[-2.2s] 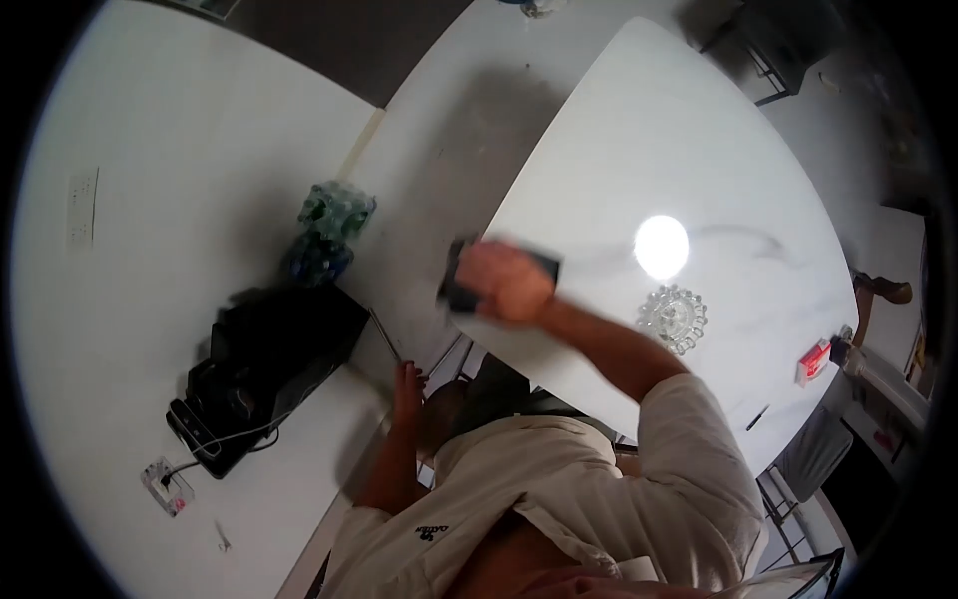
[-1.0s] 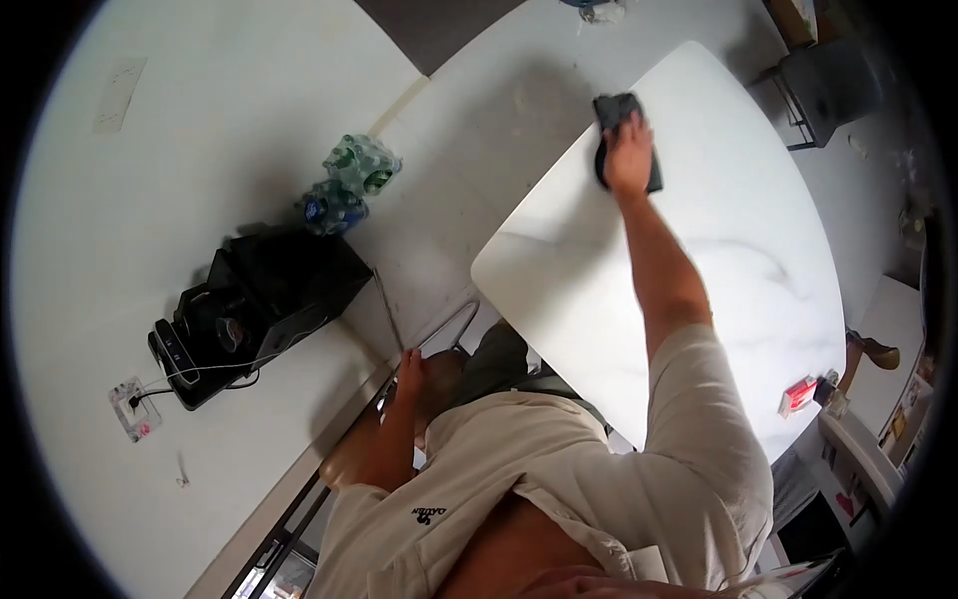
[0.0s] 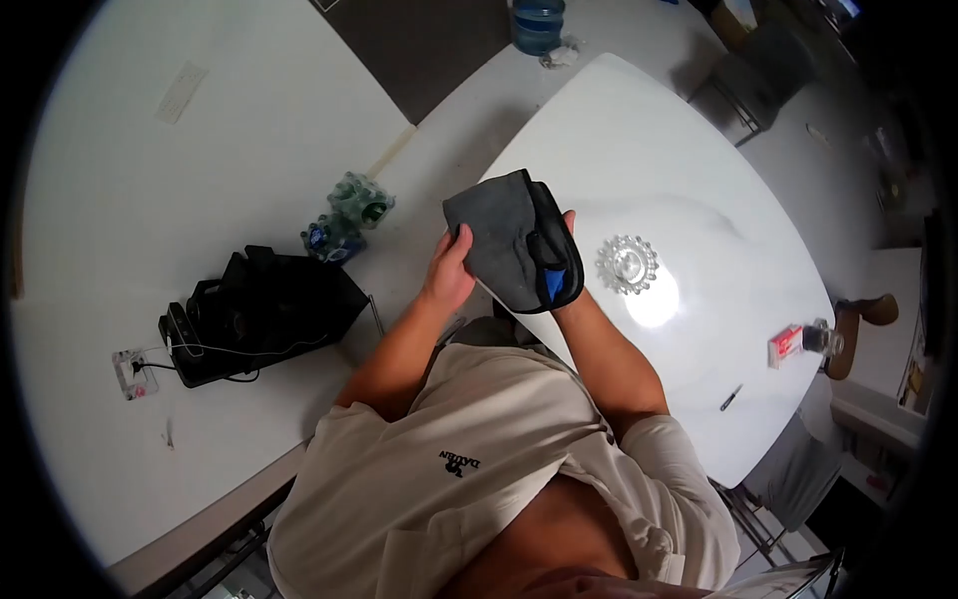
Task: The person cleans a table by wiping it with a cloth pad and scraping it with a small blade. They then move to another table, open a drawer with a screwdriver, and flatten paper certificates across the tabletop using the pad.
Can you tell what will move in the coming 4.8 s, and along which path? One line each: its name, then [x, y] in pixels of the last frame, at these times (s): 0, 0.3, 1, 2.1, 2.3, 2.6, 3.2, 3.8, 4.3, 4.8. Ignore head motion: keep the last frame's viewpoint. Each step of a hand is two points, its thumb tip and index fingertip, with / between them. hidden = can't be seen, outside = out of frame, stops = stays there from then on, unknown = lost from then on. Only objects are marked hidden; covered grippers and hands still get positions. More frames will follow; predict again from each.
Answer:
dark gray cloth pad: [513, 241] [530, 254] [467, 203] [437, 163] [471, 154] [499, 136] [518, 230] [527, 214] [583, 317] [605, 334]
left hand: [463, 224]/[484, 209] [483, 224]/[508, 213] [431, 184]/[435, 187] [436, 177]/[441, 128] [458, 139]/[469, 105] [472, 134]/[477, 122] [478, 273]/[477, 263] [465, 262]/[463, 236] [451, 265]/[452, 246] [527, 245]/[530, 232]
right hand: [573, 207]/[512, 196] [603, 252]/[554, 247] [469, 217]/[468, 184] [435, 153]/[430, 147] [486, 118]/[484, 113] [531, 142]/[525, 131] [528, 281]/[527, 271] [499, 228]/[506, 198] [550, 318]/[569, 293] [580, 314]/[610, 305]

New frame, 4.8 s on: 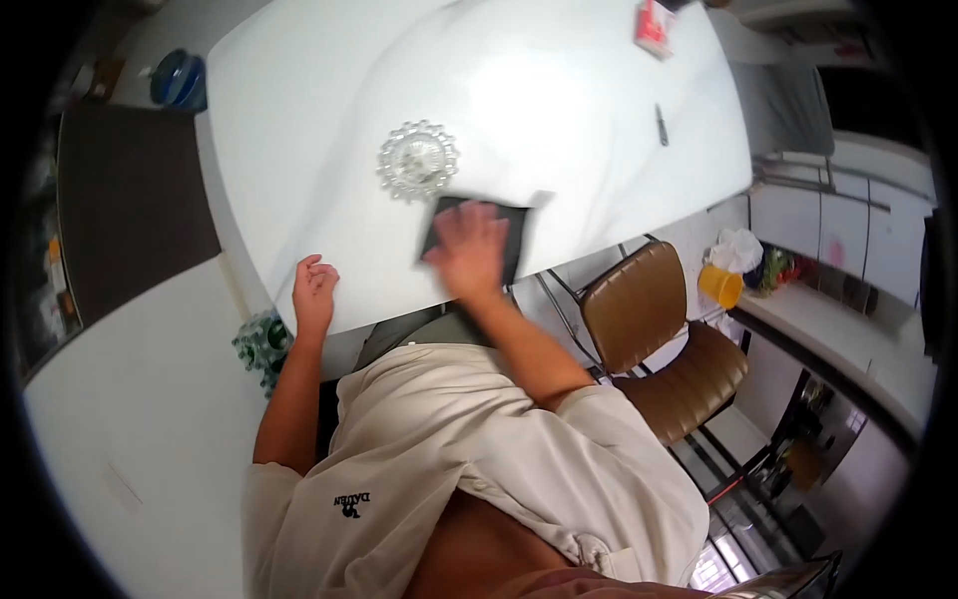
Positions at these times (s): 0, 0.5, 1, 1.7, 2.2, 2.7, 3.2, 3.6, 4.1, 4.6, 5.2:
dark gray cloth pad: [474, 240] [633, 199] [513, 234] [539, 136] [562, 192] [599, 201] [589, 183] [378, 303] [331, 181] [370, 216] [255, 212]
scalloped clear glass ashtray: [418, 160] [418, 160] [418, 160] [392, 169] [402, 130] [521, 86] [530, 82] stops
left hand: [331, 272]/[321, 258] [356, 260]/[348, 250] [379, 202]/[369, 204] [373, 190]/[373, 184] [382, 149]/[379, 145] [503, 97]/[500, 94] [475, 88]/[456, 92] [278, 335]/[283, 335] [273, 438]/[279, 436] [231, 404]/[236, 401] [154, 300]/[161, 301]
right hand: [434, 255]/[446, 215] [606, 187]/[632, 170] [478, 263]/[490, 214] [505, 131]/[518, 106] [526, 202]/[537, 168] [568, 199]/[588, 171] [556, 171]/[578, 145] [368, 346]/[343, 321] [299, 180]/[319, 147] [345, 204]/[370, 175] [239, 224]/[241, 191]

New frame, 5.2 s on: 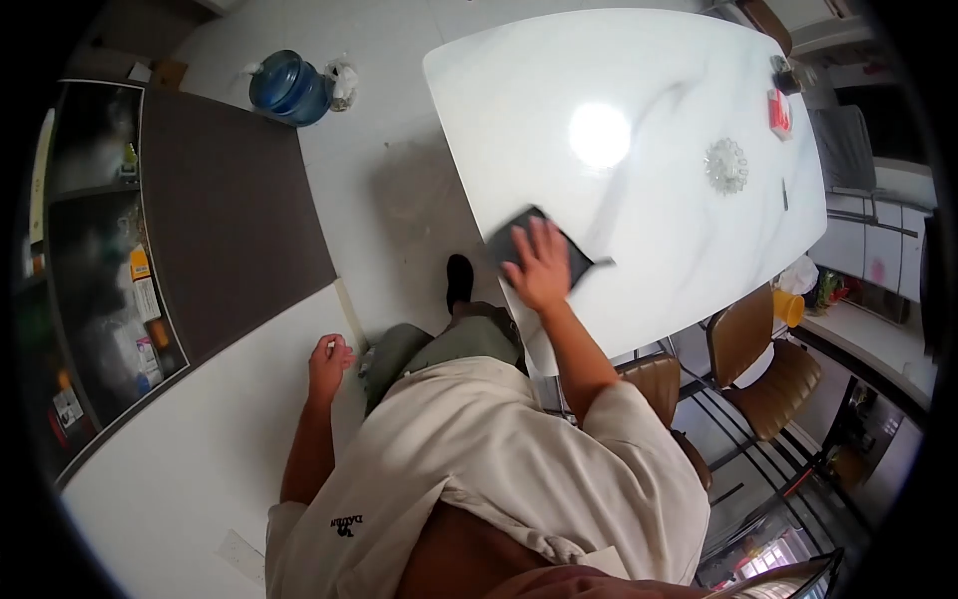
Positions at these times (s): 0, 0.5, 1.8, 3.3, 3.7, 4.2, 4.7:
dark gray cloth pad: [539, 255] [543, 188] [589, 147] [619, 86] [689, 27] [752, 117] [733, 32]
left hand: [342, 341]/[345, 341] [355, 221]/[379, 222] outside unknown
right hand: [509, 264]/[519, 230] [518, 171]/[551, 155] [608, 123]/[623, 157] [643, 85]/[640, 112] [675, 8]/[696, 21] [757, 108]/[767, 129] [725, 18]/[740, 31]

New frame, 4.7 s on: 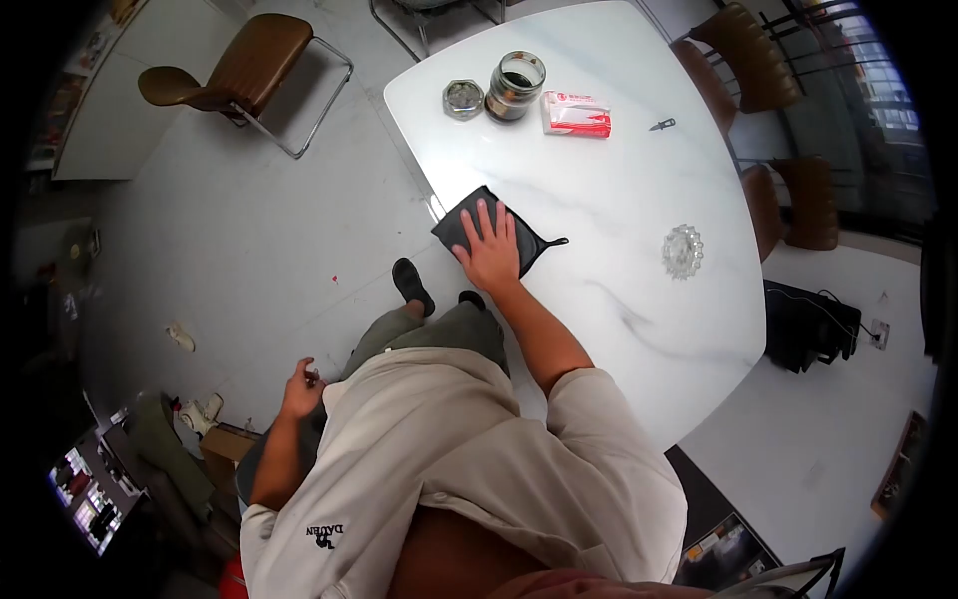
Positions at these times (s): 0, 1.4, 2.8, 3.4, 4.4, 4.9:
dark gray cloth pad: [488, 237] [514, 218] [628, 188] [692, 173] [571, 164] [447, 170]
left hand: [323, 382]/[311, 360] [385, 309]/[381, 289] [355, 350]/[347, 340] [368, 337]/[360, 327] [359, 360]/[351, 350] [328, 379]/[322, 370]
right hand: [458, 247]/[465, 213] [486, 228]/[497, 193] [614, 166]/[642, 166] [693, 151]/[708, 159] [546, 146]/[568, 129] [419, 174]/[425, 143]

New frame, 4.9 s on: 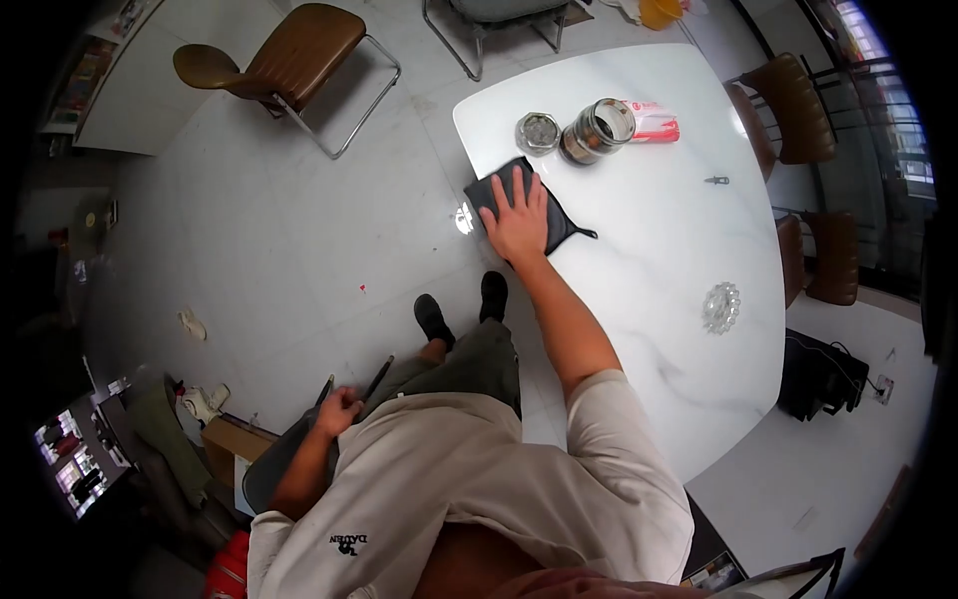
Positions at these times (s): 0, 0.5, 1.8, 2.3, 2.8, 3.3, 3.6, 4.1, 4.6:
dark gray cloth pad: [518, 210] [560, 324] [642, 276] [409, 317] [484, 267] [465, 249] [382, 308] [345, 367] [376, 332]
small black-handled knife: [717, 180] [717, 180] [717, 180] [717, 180] [717, 180] [717, 180] [717, 180] [694, 197] [517, 205]
left hand: [361, 404]/[354, 392] [355, 393]/[349, 381] [360, 401]/[355, 391] [375, 364]/[372, 351] [494, 271]/[483, 249] [447, 244]/[455, 239] [356, 304]/[359, 292] [325, 360]/[330, 356] [356, 327]/[365, 326]
right hand: [487, 210]/[498, 178] [535, 327]/[541, 299] [643, 258]/[651, 242] [420, 285]/[408, 281] [535, 224]/[483, 231] [497, 250]/[484, 238] [700, 187]/[704, 172] [698, 205]/[698, 199] [526, 210]/[527, 211]

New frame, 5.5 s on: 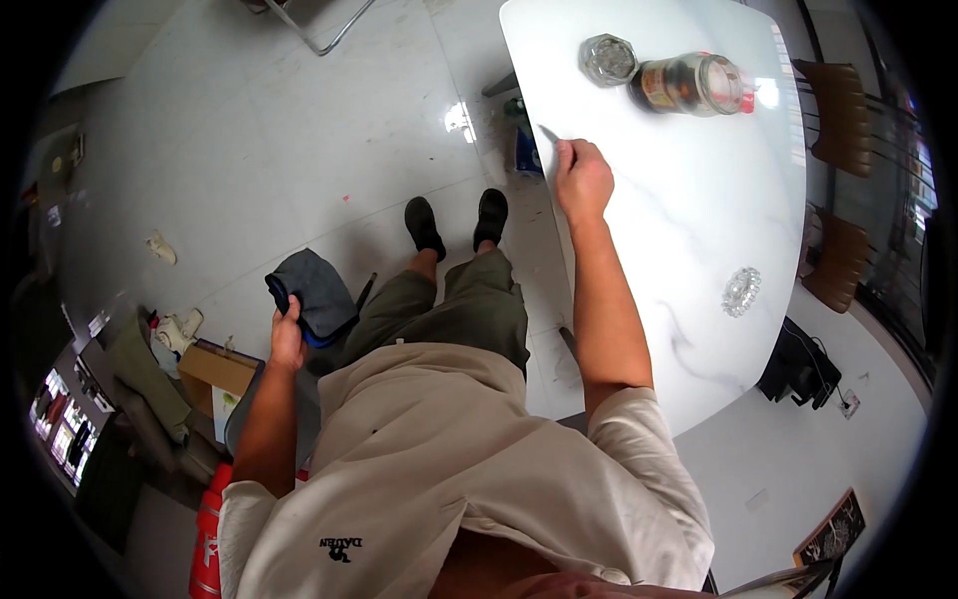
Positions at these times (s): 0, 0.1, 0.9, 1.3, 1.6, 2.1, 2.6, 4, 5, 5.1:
dark gray cloth pad: [313, 297] [313, 297] [319, 291] [321, 293] [321, 293] [320, 295] [318, 291] [346, 264] [688, 268] [720, 250]
small black-handled knife: [557, 141] [542, 148] [636, 207] [639, 206] [601, 197] [568, 182] [571, 181] [646, 259] [706, 333] hidden
left hand: [292, 293]/[303, 286] [293, 293]/[303, 287] [297, 285]/[308, 279] [300, 286]/[309, 279] [301, 289]/[314, 283] [299, 290]/[309, 285] [297, 287]/[309, 282] [319, 261]/[335, 251] [554, 259]/[544, 236] [512, 256]/[505, 238]
right hand: [559, 146]/[563, 150] [550, 150]/[555, 154] [637, 214]/[641, 208] [636, 213]/[640, 204] [603, 205]/[605, 195] [571, 191]/[574, 179] [570, 191]/[573, 180] [643, 260]/[651, 255] [706, 279]/[695, 258] [704, 248]/[701, 235]

